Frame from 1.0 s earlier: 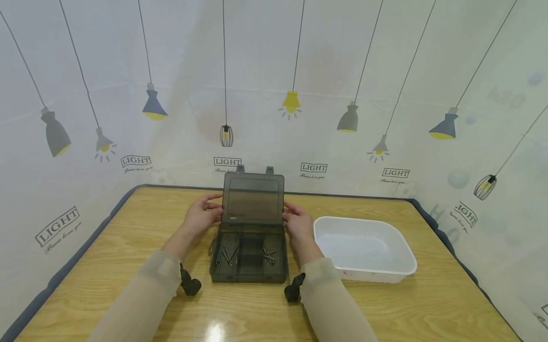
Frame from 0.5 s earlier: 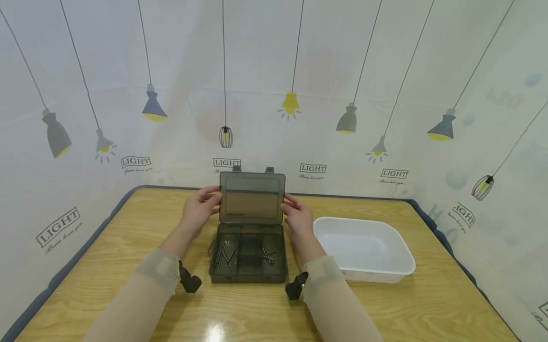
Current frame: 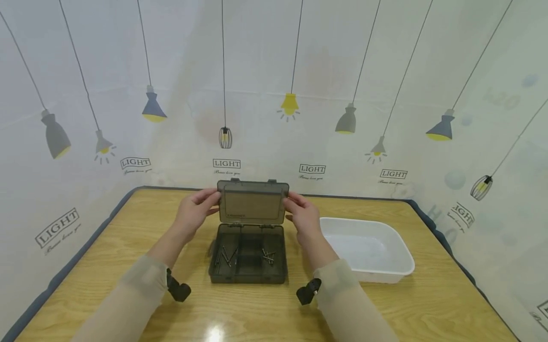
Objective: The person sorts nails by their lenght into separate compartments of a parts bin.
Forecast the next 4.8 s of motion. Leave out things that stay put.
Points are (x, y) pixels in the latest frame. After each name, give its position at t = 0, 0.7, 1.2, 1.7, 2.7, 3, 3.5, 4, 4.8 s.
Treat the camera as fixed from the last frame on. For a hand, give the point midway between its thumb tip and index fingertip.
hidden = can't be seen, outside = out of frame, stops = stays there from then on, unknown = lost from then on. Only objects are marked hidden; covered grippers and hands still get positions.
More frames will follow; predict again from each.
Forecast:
dark translucent parts bin lid: (252, 202) (251, 212) (250, 230) (249, 245) (247, 248) stops
left hand: (224, 190) (220, 205) (217, 230) (218, 252) (217, 257) (217, 258) (218, 258) (227, 252) (228, 255)
right hand: (285, 194) (286, 208) (285, 232) (281, 252) (277, 259) (277, 261) (276, 260) (268, 258) (267, 258)

